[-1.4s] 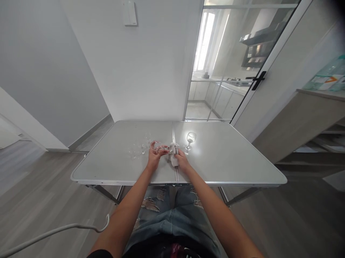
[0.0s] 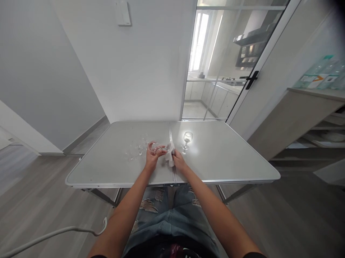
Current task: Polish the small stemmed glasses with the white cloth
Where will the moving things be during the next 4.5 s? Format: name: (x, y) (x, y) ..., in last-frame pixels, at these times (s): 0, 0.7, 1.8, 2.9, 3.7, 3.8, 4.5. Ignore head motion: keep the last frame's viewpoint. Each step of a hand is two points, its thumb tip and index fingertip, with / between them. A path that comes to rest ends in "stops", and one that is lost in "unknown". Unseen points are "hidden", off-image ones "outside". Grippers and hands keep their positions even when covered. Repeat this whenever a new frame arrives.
white cloth: (170, 156) (170, 158) hidden (201, 154) (196, 153) (196, 153) (202, 158)
small clear stemmed glass: (159, 149) (157, 147) (158, 152) (210, 143) (193, 144) stops
left hand: (161, 151)/(156, 143) (158, 149)/(152, 143) (165, 152)/(158, 145) (167, 152)/(164, 148) (165, 151)/(164, 148) (165, 151)/(164, 148) (151, 155)/(152, 158)

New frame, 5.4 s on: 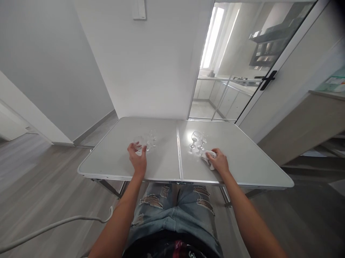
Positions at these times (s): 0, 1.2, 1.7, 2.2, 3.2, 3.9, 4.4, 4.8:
white cloth: (209, 158) (188, 146) (191, 140) (179, 147) (178, 151) (179, 151) (181, 153) (177, 151)
small clear stemmed glass: (139, 146) (172, 150) (173, 149) (172, 149) (174, 151) (174, 154) (176, 153) (173, 152)
left hand: (147, 147)/(137, 143) (177, 154)/(173, 145) (177, 154)/(173, 145) (176, 154)/(172, 145) (176, 155)/(175, 146) (178, 159)/(178, 148) (176, 156)/(177, 148) (177, 156)/(175, 146)
right hand: (208, 154)/(211, 152) (189, 149)/(190, 143) (195, 143)/(193, 139) (184, 149)/(182, 145) (183, 151)/(180, 143) (188, 159)/(177, 152) (186, 152)/(183, 142) (184, 155)/(175, 141)

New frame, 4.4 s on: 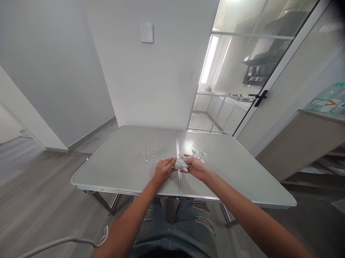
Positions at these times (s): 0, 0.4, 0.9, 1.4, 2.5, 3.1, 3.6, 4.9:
right hand: (186, 164)/(183, 154) (183, 167)/(175, 152) (186, 168)/(174, 157) (184, 165)/(180, 151) (185, 164)/(181, 154) (186, 170)/(174, 160) (184, 164)/(180, 154) (190, 161)/(188, 154)

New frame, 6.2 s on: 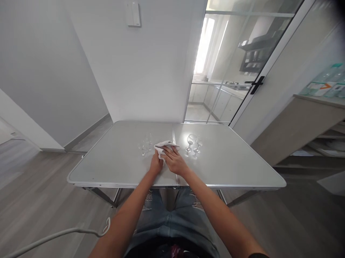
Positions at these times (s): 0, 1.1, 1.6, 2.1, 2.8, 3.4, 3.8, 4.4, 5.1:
white cloth: (164, 148) (171, 144) (162, 146) (171, 150) (163, 149) (173, 151) (170, 151) (163, 151) (167, 154)
left hand: (164, 155)/(162, 149) (164, 154)/(161, 151) (164, 157)/(163, 151) (166, 156)/(163, 152) (164, 156)/(162, 151) (170, 159)/(166, 154) (165, 154)/(162, 151) (165, 158)/(165, 157) (165, 154)/(162, 147)
right hand: (167, 160)/(159, 157) (171, 152)/(170, 150) (165, 150)/(158, 145) (172, 143)/(172, 146) (165, 160)/(155, 155) (170, 146)/(169, 147) (174, 148)/(168, 147) (164, 153)/(161, 149) (169, 153)/(166, 155)

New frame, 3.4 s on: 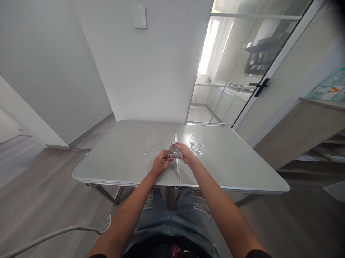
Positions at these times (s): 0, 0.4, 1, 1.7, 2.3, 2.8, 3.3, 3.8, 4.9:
white cloth: (175, 151) (172, 151) (165, 151) (169, 154) (176, 160) (174, 158) (174, 157) (176, 159) (174, 157)
left hand: (171, 158)/(168, 154) (167, 154)/(164, 151) (167, 158)/(167, 156) (167, 154)/(165, 147) (170, 155)/(169, 148) (170, 155)/(165, 148) stops
right hand: (173, 146)/(172, 147) (176, 148)/(170, 147) (167, 153)/(163, 149) (171, 153)/(168, 155) (175, 160)/(172, 160) (172, 161)/(172, 156) stops

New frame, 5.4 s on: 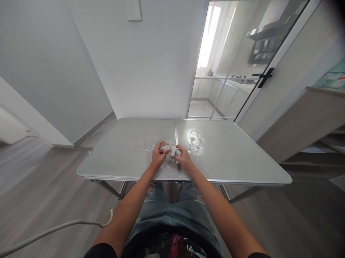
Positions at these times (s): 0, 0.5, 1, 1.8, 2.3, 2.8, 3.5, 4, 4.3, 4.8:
right hand: (173, 154)/(173, 151) (174, 152)/(174, 151) (173, 155)/(174, 149) (180, 145)/(177, 145) (176, 149)/(177, 142) (176, 148)/(176, 147) (175, 150)/(174, 149) (177, 149)/(175, 147) (174, 151)/(174, 151) (174, 151)/(174, 152)

